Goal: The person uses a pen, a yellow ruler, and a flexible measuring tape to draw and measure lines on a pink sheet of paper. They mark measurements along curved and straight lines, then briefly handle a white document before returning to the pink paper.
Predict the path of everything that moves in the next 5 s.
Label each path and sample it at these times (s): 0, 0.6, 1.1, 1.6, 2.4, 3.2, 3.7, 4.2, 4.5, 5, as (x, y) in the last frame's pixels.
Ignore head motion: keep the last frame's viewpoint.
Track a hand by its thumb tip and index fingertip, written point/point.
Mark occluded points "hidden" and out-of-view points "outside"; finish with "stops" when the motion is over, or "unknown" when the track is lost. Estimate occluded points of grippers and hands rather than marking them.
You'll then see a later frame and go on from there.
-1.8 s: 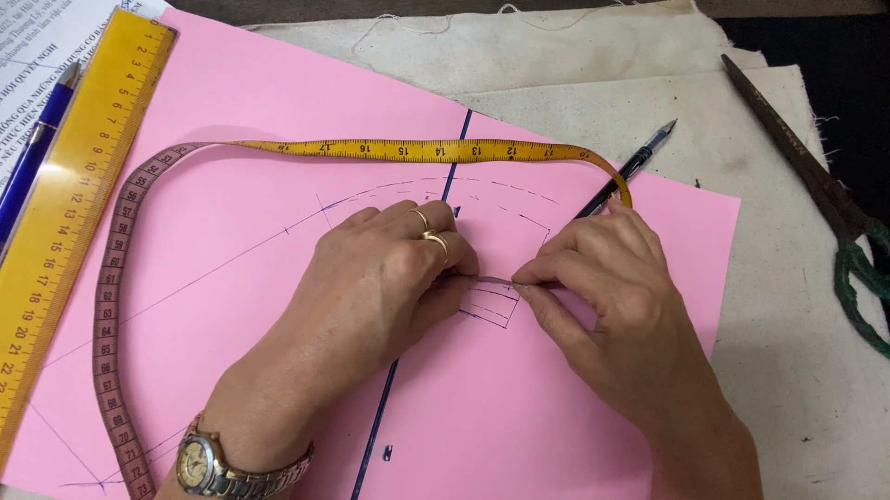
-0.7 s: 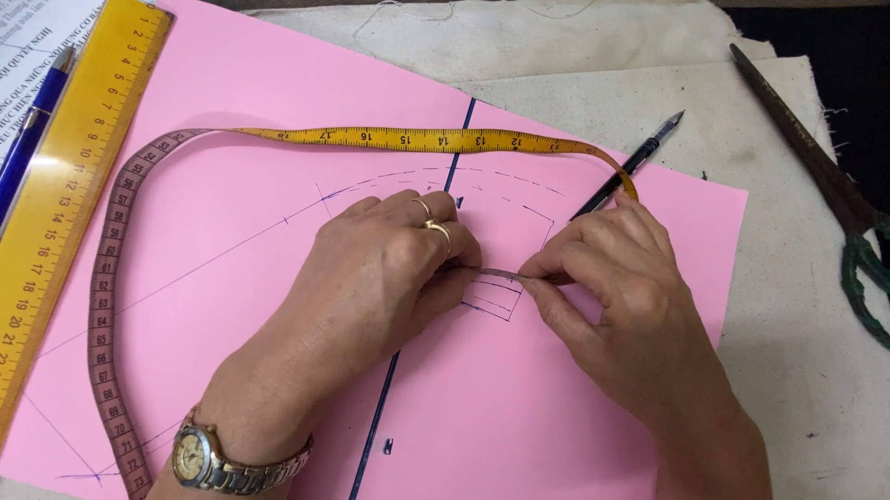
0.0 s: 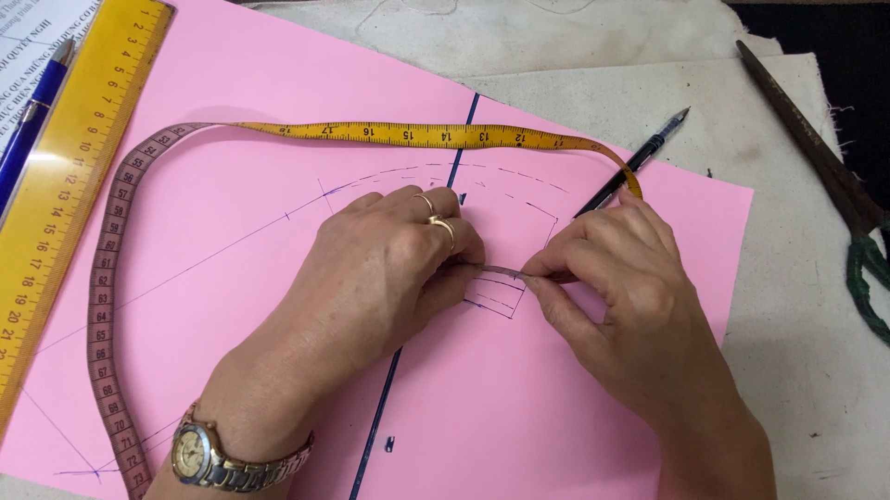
black pen: (636, 161) (636, 161) (636, 161) (636, 161) (675, 157) (641, 270) (642, 273) (643, 275) (663, 279) (685, 369)
left hand: (468, 270)/(464, 267) (482, 264)/(472, 256) (492, 265)/(481, 268) (490, 275)/(489, 271) (481, 266)/(487, 276) (492, 271)/(486, 277) (492, 271)/(480, 280) (495, 270)/(492, 277) (490, 268)/(488, 275) (488, 266)/(488, 266)
right hand: (529, 275)/(533, 280) (522, 272)/(527, 274) (520, 275)/(524, 272) (520, 279)/(526, 279) (698, 168)/(706, 154) (544, 293)/(560, 283) (550, 294)/(573, 297) (547, 294)/(575, 303) (560, 287)/(584, 262) (611, 325)/(604, 312)

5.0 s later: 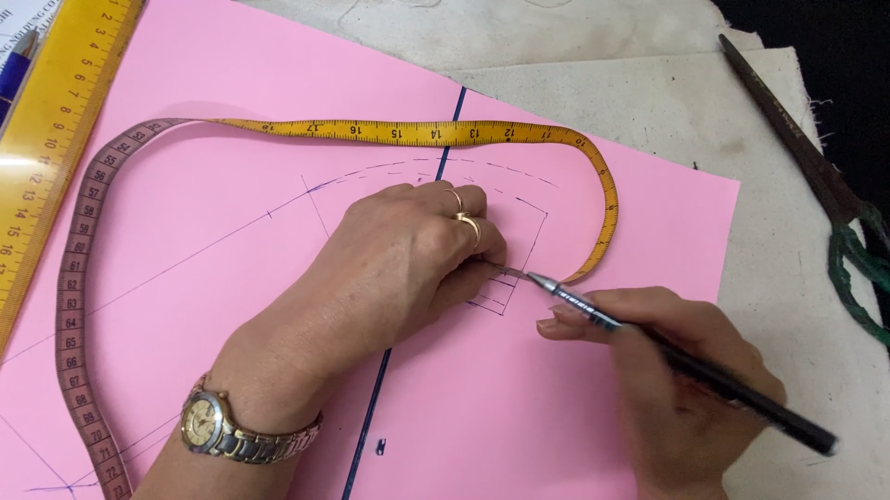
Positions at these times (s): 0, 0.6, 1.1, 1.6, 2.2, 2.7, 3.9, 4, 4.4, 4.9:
black pen: (681, 362) (634, 352) (634, 349) (637, 349) (637, 347) (639, 348) (641, 342) (643, 343) (645, 340) (778, 333)
left hand: (481, 264)/(481, 264) (485, 265)/(472, 274) (486, 260)/(465, 274) (483, 260)/(473, 272) (485, 260)/(468, 274) (483, 262)/(469, 278) (500, 253)/(486, 250) (500, 250)/(487, 250) (498, 250)/(482, 249) (449, 212)/(469, 205)
right hand: (606, 321)/(599, 308) (565, 316)/(562, 305) (555, 312)/(561, 303) (564, 310)/(559, 301) (566, 304)/(561, 300) (569, 310)/(562, 303) (573, 309)/(567, 291) (572, 308)/(567, 292) (574, 307)/(566, 294) (748, 285)/(734, 237)

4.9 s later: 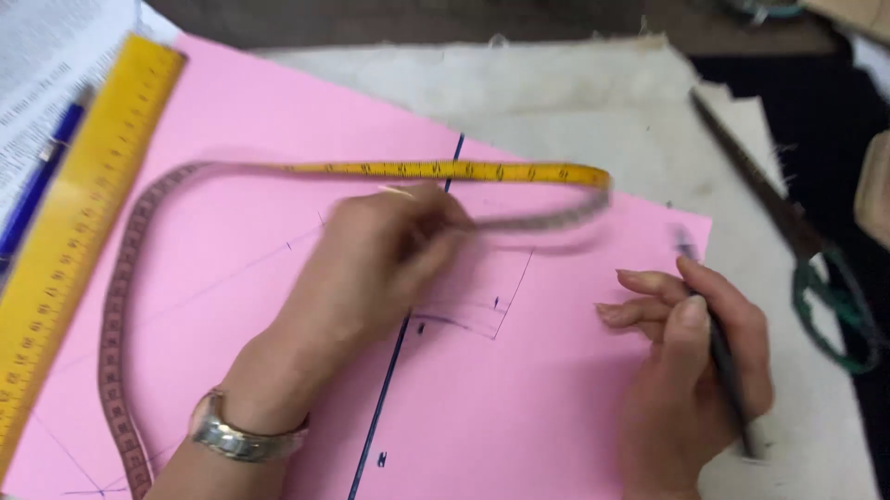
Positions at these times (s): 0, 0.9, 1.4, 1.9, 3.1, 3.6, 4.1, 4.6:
yellow and pink measuring tape: (264, 167) (108, 324) (245, 86) stops
black pen: (718, 347) (619, 299) (619, 308) (643, 292) (683, 305) (641, 296) stops
yellow ruler: (63, 257) outside outside outside (110, 215) (117, 205) (141, 206) (155, 203)
left hand: (445, 240)/(463, 235) outside outside outside (345, 245)/(320, 229) (336, 240)/(315, 220) (325, 226)/(360, 217) (331, 224)/(363, 215)
right hand: (694, 306)/(685, 266) (583, 286)/(582, 252) (597, 297)/(583, 267) (624, 273)/(599, 249) (666, 275)/(619, 247) (602, 268)/(584, 255) (584, 273)/(577, 262) (595, 274)/(575, 264)

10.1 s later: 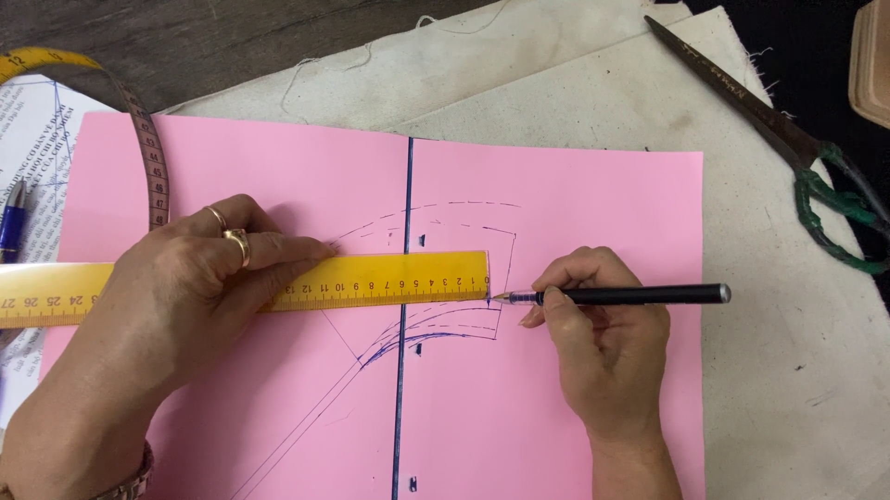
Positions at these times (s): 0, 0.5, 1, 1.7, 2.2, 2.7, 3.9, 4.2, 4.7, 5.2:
black pen: (612, 294) (610, 295) (610, 292) (627, 287) (621, 291) (710, 257) (547, 60) (554, 61) (528, 61) (527, 66)
yellow ruler: (108, 293) (107, 293) (107, 293) (82, 302) outside outside outside outside stops
left hand: (299, 263)/(330, 249) (296, 262)/(328, 249) (297, 265)/(327, 247) (279, 267)/(311, 247) (415, 109)/(82, 64) unknown
right hand: (557, 295)/(543, 292) (556, 296)/(542, 293) (553, 290)/(540, 287) (577, 258)/(563, 233) (594, 255)/(562, 235) (683, 244)/(613, 234) (500, 102)/(472, 103) (500, 90)/(477, 95) (480, 92)/(459, 91) (479, 87)/(463, 99)

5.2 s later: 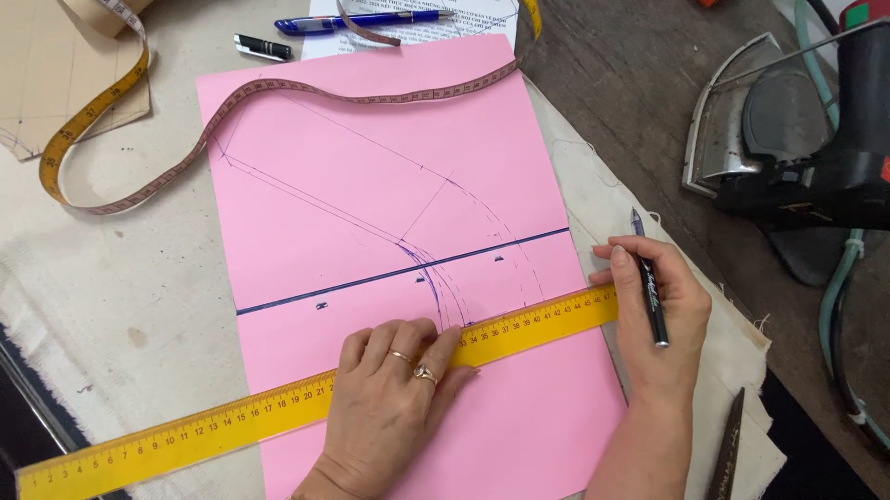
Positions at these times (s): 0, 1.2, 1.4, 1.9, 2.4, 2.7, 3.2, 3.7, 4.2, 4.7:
black pen: (648, 281) (654, 283) (654, 282) (655, 281) (655, 280) (654, 282) (651, 277) (639, 267) (643, 259) (620, 266)
yellow ruler: (331, 393) (329, 378) (328, 379) (336, 387) (331, 384) (330, 384) (333, 383) (330, 378) (339, 376) (263, 309)
left hand: (474, 364)/(451, 327) (473, 361)/(454, 326) (475, 362)/(454, 325) (489, 379)/(455, 346) (478, 363)/(452, 329) (476, 364)/(451, 327) (480, 369)/(450, 334) (486, 370)/(455, 333) (502, 375)/(452, 337) (436, 365)/(386, 365)
right hand: (620, 253)/(608, 248) (625, 254)/(614, 250) (624, 253)/(614, 250) (628, 251)/(616, 250) (629, 250)/(614, 250) (629, 252)/(615, 250) (623, 250)/(611, 246) (603, 245)/(580, 231) (610, 235)/(593, 221) (587, 243)/(558, 241)

